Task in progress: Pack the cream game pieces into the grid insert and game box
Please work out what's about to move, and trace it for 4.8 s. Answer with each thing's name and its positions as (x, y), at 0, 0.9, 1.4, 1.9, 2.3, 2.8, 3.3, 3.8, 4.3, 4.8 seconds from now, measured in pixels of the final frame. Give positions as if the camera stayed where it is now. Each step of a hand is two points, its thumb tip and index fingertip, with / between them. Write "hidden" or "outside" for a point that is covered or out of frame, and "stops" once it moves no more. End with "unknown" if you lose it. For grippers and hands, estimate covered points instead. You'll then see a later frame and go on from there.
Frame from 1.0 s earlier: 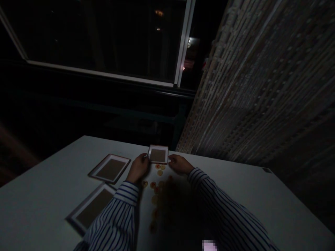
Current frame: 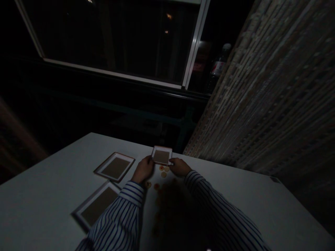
Chinese chess box lid: (162, 156) (170, 153) (181, 154) (193, 160) (206, 165) (221, 166) (232, 173) (227, 176) (233, 184) (232, 182)
right hand: (170, 166)/(167, 164) (179, 163)/(177, 157) (192, 165)/(189, 158) (206, 174)/(201, 165) (218, 180)/(212, 169) (233, 179)/(226, 170) (252, 185)/(242, 172) (245, 186)/(237, 169) (250, 188)/(237, 174) (246, 190)/(236, 178)

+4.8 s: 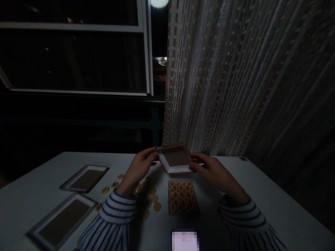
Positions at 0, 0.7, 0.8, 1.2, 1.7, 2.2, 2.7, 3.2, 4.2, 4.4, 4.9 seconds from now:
Chinese chess box lid: (175, 158) (173, 155) (173, 156) (170, 158) stops
left hand: (159, 152)/(160, 148) (155, 147)/(158, 147) (154, 147)/(157, 148) (153, 147)/(156, 149) (153, 147)/(155, 149) (154, 149)/(155, 149) (154, 149)/(155, 148) (154, 151)/(155, 149) (151, 150)/(150, 147) stops
right hand: (191, 163)/(186, 156) (190, 165)/(185, 155) (190, 166)/(185, 156) (189, 165)/(183, 158) (188, 165)/(182, 157) (187, 164)/(182, 157) (188, 164)/(182, 157) (188, 164)/(182, 156) (193, 160)/(187, 147) (193, 158)/(190, 146) (191, 156)/(186, 150)

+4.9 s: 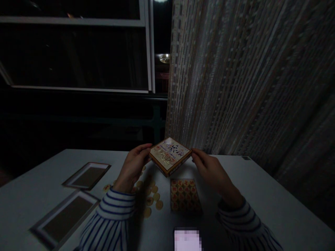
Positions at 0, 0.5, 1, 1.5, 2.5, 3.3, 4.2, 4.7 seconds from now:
Chinese chess box lid: (170, 155) (171, 158) (175, 157) (176, 161) (180, 168) (179, 163) (172, 168) (163, 172)
left hand: (152, 149)/(152, 145) (154, 150)/(154, 146) (160, 155)/(158, 148) (164, 160)/(162, 140) (169, 163)/(172, 149) (167, 160)/(167, 145) (161, 168)/(155, 153) (153, 181)/(145, 171)
right hand: (193, 155)/(189, 149) (194, 154)/(189, 150) (195, 153)/(192, 148) (195, 156)/(189, 150) (195, 159)/(190, 147) (192, 171)/(198, 143) (194, 223)/(198, 183) (187, 234)/(185, 196)

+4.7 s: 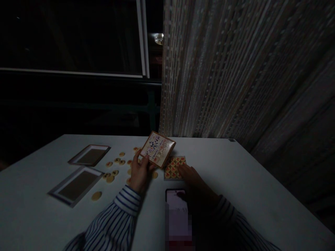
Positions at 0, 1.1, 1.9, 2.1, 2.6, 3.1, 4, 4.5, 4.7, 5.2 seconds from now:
Chinese chess box lid: (158, 149) (164, 153) (164, 151) (166, 148) (167, 148) (172, 149) (176, 154) stops
left hand: (149, 155)/(142, 149) (152, 157)/(150, 152) (160, 161)/(143, 149) (167, 168)/(150, 150) (163, 167)/(160, 154) (164, 167)/(160, 154) (162, 163)/(162, 154) (159, 160)/(163, 153) stops
right hand: (177, 193)/(177, 168) (187, 167)/(188, 152) (182, 152)/(178, 146) (184, 150)/(180, 142) (181, 156)/(176, 144) (186, 166)/(183, 152) (189, 165)/(188, 152) (189, 161)/(190, 151) stops

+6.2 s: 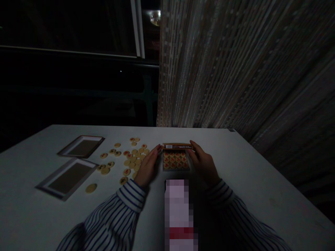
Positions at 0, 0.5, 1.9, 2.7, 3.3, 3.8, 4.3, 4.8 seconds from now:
Chinese chess box lid: (177, 147) (177, 148) (177, 152) (176, 154) stops
left hand: (157, 150)/(161, 145) (162, 153)/(162, 144) (164, 158)/(165, 154) (166, 166)/(167, 157) (166, 168)/(167, 160) (166, 169)/(168, 161) (167, 170)/(170, 161) (167, 170)/(171, 163)
right hand: (190, 151)/(190, 141) (190, 152)/(190, 142) (190, 161)/(189, 152) (190, 165)/(188, 155) (192, 169)/(187, 160) (192, 170)/(187, 162) stops

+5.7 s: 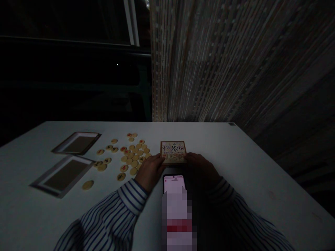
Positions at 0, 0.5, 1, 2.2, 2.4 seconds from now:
left hand: (164, 166)/(166, 159) (167, 165)/(168, 160) (176, 154)/(173, 144) stops
right hand: (186, 165)/(183, 158) (184, 163)/(181, 154) (185, 163)/(181, 155) (179, 152)/(178, 142) (178, 154)/(176, 144)

